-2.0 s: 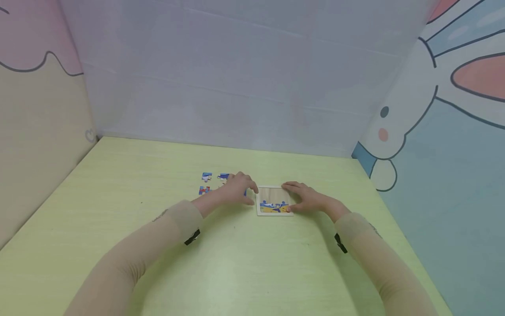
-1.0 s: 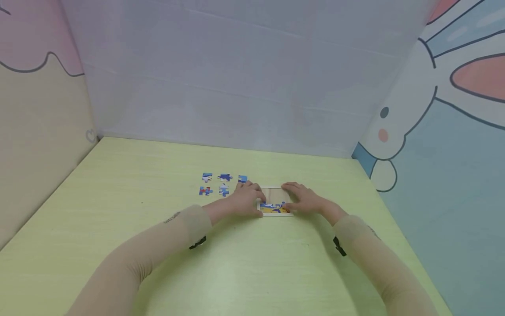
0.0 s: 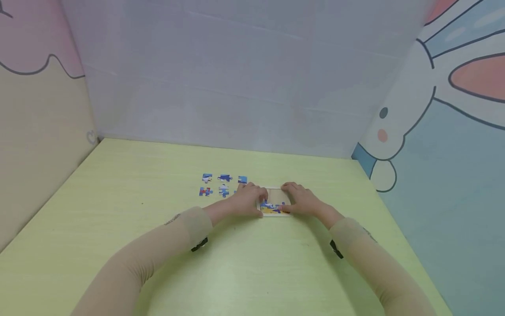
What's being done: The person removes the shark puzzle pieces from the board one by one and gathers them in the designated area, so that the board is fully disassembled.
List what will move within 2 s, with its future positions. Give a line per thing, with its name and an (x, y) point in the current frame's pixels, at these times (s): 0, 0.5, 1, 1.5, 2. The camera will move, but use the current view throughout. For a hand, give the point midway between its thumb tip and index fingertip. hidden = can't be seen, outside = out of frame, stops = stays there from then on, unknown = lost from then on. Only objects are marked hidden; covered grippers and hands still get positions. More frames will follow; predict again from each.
blue and yellow corner puzzle piece: (266, 209) (266, 207) (262, 205) (248, 197) (227, 194)
left hand: (264, 208) (264, 203) (260, 199) (245, 193) (223, 189)

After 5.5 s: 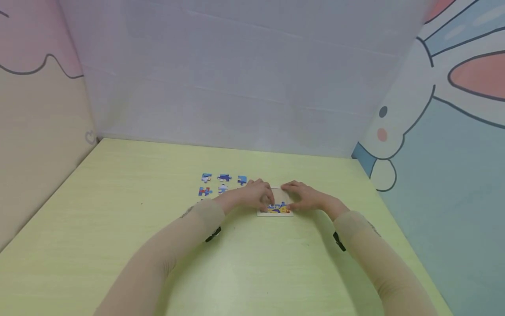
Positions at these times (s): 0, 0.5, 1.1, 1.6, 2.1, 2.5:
blue, white and yellow edge puzzle piece: (275, 209) (274, 208) (275, 206) (270, 199) (257, 199) (243, 198)
left hand: (270, 208) (270, 208) (269, 206) (265, 198) (252, 198) (238, 199)

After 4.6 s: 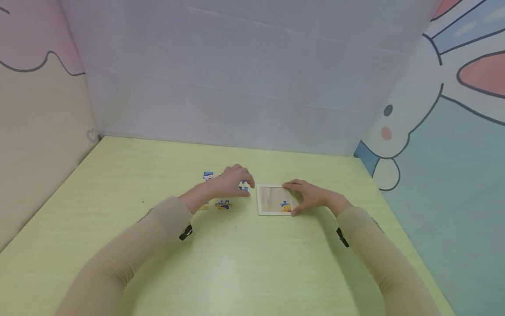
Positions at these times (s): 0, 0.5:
left hand: (250, 193) (270, 196)

